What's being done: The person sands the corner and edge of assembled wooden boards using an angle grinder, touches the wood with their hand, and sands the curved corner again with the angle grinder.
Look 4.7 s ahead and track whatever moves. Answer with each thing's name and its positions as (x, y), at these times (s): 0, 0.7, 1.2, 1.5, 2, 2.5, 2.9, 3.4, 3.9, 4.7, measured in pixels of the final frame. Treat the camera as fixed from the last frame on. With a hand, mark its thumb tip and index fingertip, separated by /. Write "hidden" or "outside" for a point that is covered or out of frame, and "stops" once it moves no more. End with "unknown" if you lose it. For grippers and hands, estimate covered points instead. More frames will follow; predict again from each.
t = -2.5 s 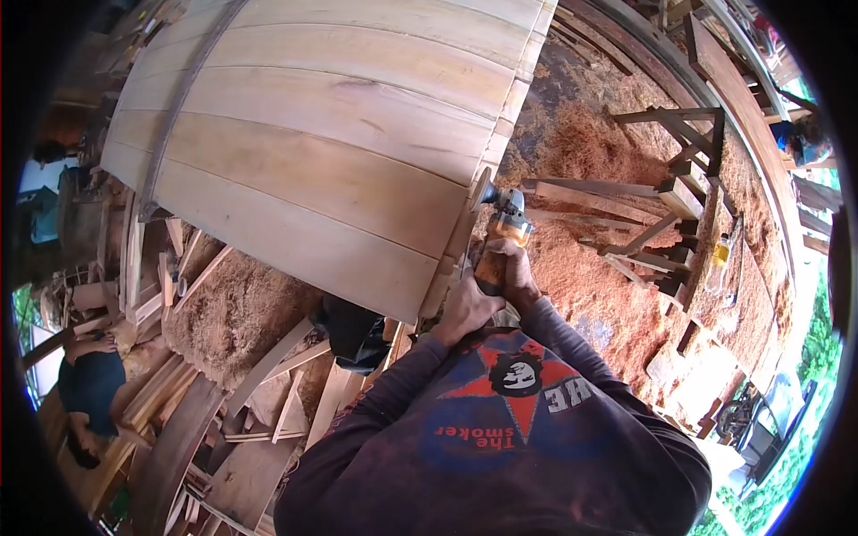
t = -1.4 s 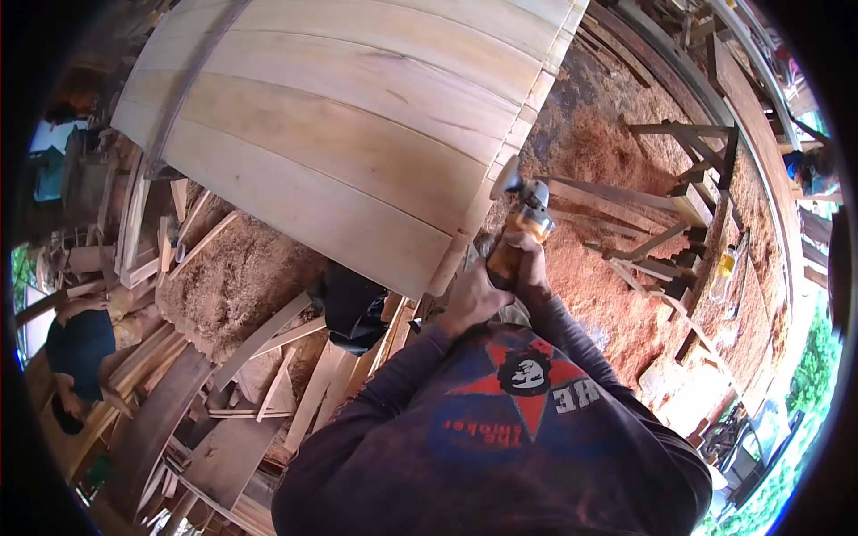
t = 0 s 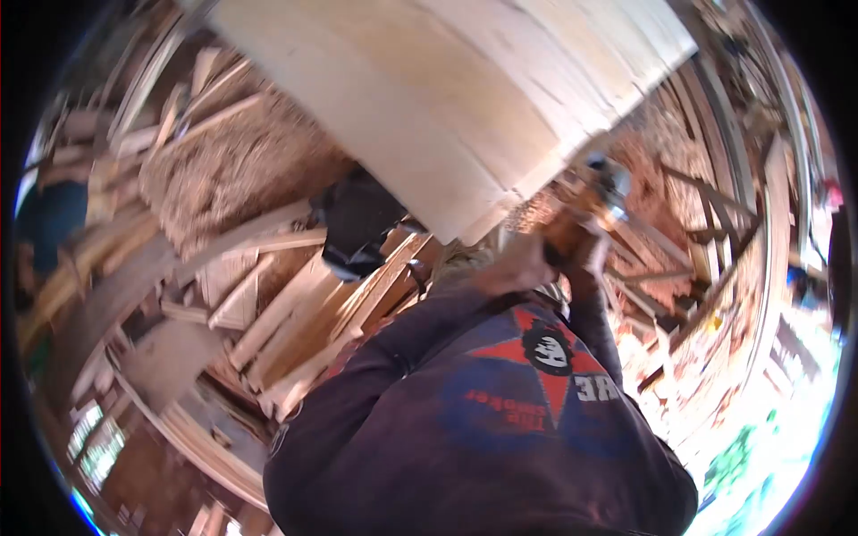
orange and black angle grinder: (586, 217) (613, 233) (620, 237) (569, 220) (555, 218) (551, 214) (553, 207) (688, 325) (684, 415) (732, 416)
black power cord: hidden hidden hidden hidden hidden hidden hidden (657, 234) (650, 308) (664, 198)
left hand: (554, 273)/(549, 245) (576, 293)/(566, 259) (575, 283)/(570, 246) (533, 275)/(523, 230) (522, 274)/(507, 244) (516, 271)/(513, 230) (524, 277)/(525, 246) (645, 336)/(636, 307) (659, 276)/(665, 276) (688, 63)/(693, 61)
right hand: (578, 217)/(570, 203) (616, 231)/(604, 217) (614, 239)/(608, 223) (560, 225)/(547, 214) (544, 222)/(530, 217) (537, 217)/(530, 213) (536, 214)/(539, 208) (693, 323)/(690, 310) (693, 422)/(694, 410) (742, 424)/(738, 429)

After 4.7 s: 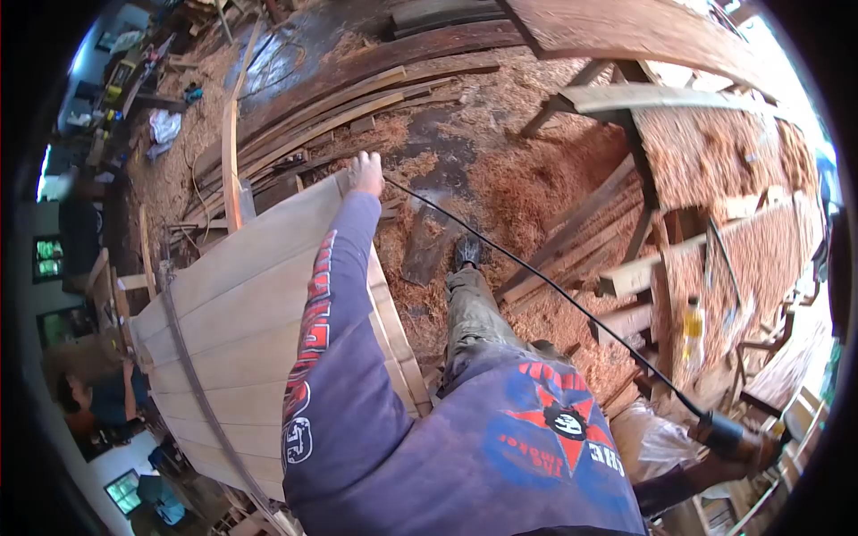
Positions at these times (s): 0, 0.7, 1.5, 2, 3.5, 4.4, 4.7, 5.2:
orange and black angle grinder: (745, 444) (802, 263) (802, 283) (776, 363) (496, 506) (489, 515) (486, 502) (481, 494)
black power cord: (543, 277) (465, 160) (471, 193) (550, 282) outside stops
left hand: (378, 175)/(375, 161) (364, 68)/(357, 68) (464, 156)/(463, 153) (442, 261)/(441, 259) (509, 528)/(492, 501) outside/(495, 520) (504, 522)/(487, 505) (501, 514)/(483, 498)
right hand: (758, 449)/(767, 437) (680, 213)/(694, 195) (672, 231)/(679, 200) (717, 298)/(716, 250) (500, 523)/(486, 497) (491, 517)/(482, 508) (484, 509)/(478, 498) (479, 502)/(475, 493)

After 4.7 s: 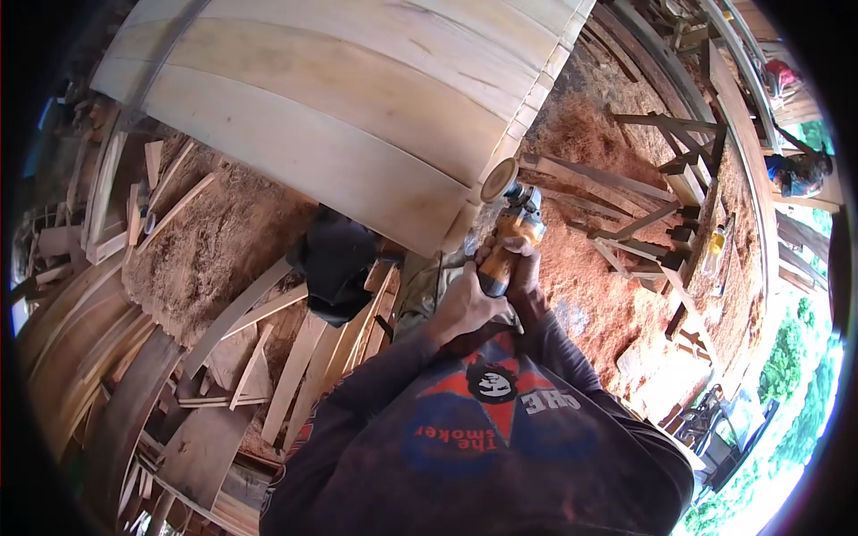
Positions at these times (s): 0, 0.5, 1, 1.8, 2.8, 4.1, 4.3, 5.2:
orange and black angle grinder: (512, 237) (514, 220) (504, 205) (518, 206) (507, 221) (488, 227) (495, 230) (476, 242)
left hand: (506, 300)/(480, 264) (506, 283)/(479, 251) (497, 279)/(492, 258) (510, 269)/(492, 247) (497, 293)/(470, 261) (477, 305)/(477, 273) (483, 304)/(484, 273) (465, 317)/(471, 289)
right hand: (507, 244)/(495, 232) (509, 226)/(496, 220) (490, 213)/(487, 216) (510, 210)/(500, 204) (499, 235)/(487, 233) (471, 251)/(470, 242) (478, 247)/(477, 239) (453, 267)/(453, 260)

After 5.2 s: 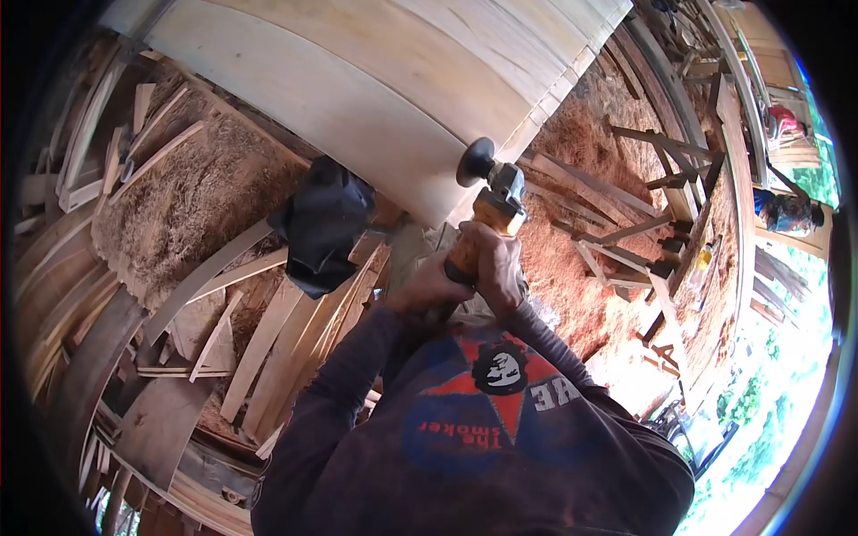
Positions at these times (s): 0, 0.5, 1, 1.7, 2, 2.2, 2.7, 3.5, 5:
orange and black angle grinder: (492, 217) (497, 242) (496, 219) (507, 223) (492, 210) (495, 238) (488, 248) (484, 259) (470, 273)
left hand: (471, 295)/(477, 267) (480, 309)/(454, 267) (477, 294)/(476, 265) (490, 291)/(464, 260) (476, 288)/(478, 264) (472, 310)/(468, 271) (477, 316)/(448, 278) (471, 326)/(443, 290) (452, 334)/(429, 302)
right hand: (468, 239)/(466, 233) (486, 253)/(473, 245) (469, 250)/(467, 235) (498, 230)/(486, 225) (469, 239)/(469, 228) (468, 255)/(467, 243) (477, 258)/(467, 246) (475, 273)/(465, 256) (463, 286)/(449, 270)

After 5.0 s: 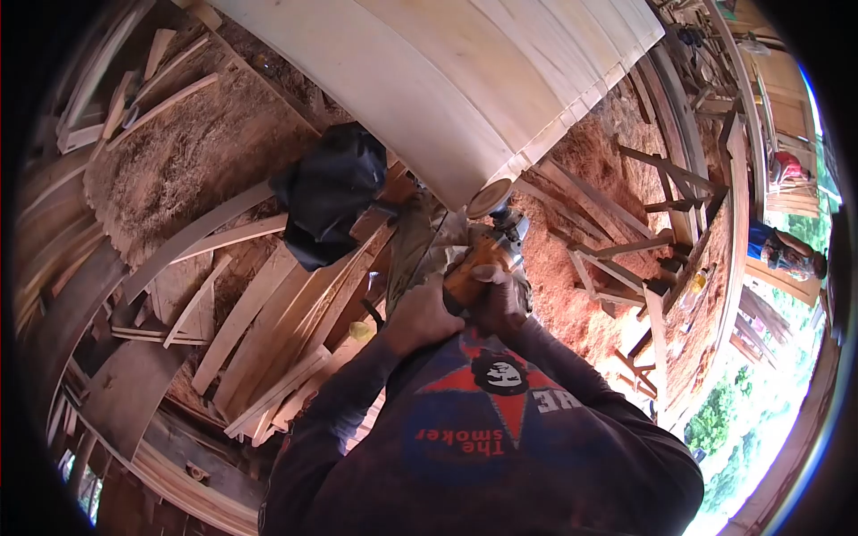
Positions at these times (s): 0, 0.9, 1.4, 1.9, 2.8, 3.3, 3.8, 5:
orange and black angle grinder: (485, 260) (476, 273) (469, 270) (470, 256) (470, 271) (451, 251) (481, 273) (481, 273)
left hand: (459, 322)/(437, 286) (450, 332)/(431, 293) (442, 332)/(428, 290) (449, 333)/(453, 292) (442, 332)/(426, 288) (426, 335)/(441, 297) (454, 332)/(437, 293) (456, 334)/(434, 294)
right hand: (479, 272)/(463, 255) (471, 291)/(449, 274) (463, 286)/(445, 274) (441, 291)/(442, 273) (460, 291)/(442, 275) (437, 282)/(432, 268) (472, 289)/(454, 279) (472, 293)/(450, 278)

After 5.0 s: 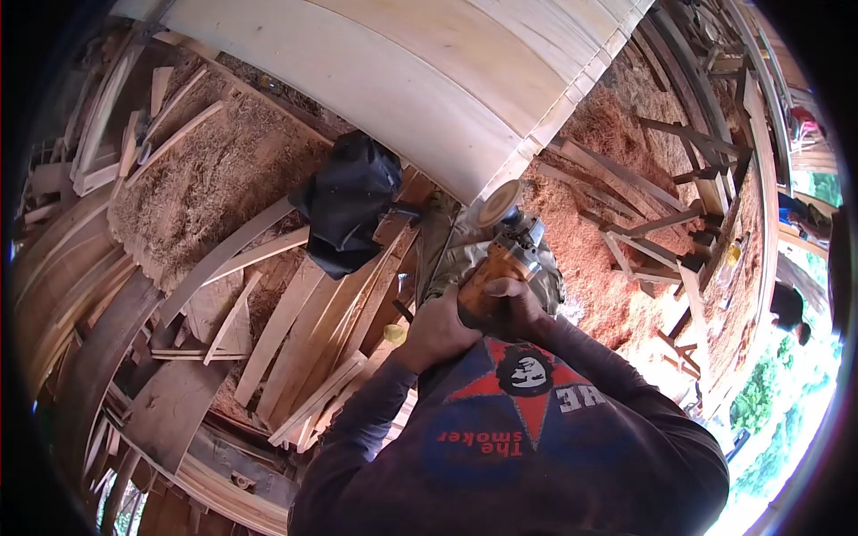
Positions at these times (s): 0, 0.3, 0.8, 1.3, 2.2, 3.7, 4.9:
orange and black angle grinder: (501, 267) (495, 267) (475, 247) (509, 256) (526, 245) (528, 225) (534, 201)
left hand: (482, 332)/(457, 291) (473, 330)/(451, 292) (449, 331)/(464, 293) (487, 321)/(464, 279) (498, 317)/(483, 271) (514, 290)/(488, 249) (522, 271)/(505, 230)
right hand: (491, 288)/(469, 275) (484, 286)/(466, 273) (456, 292)/(447, 266) (501, 271)/(480, 261) (508, 279)/(504, 255) (525, 232)/(507, 222) (524, 211)/(514, 198)

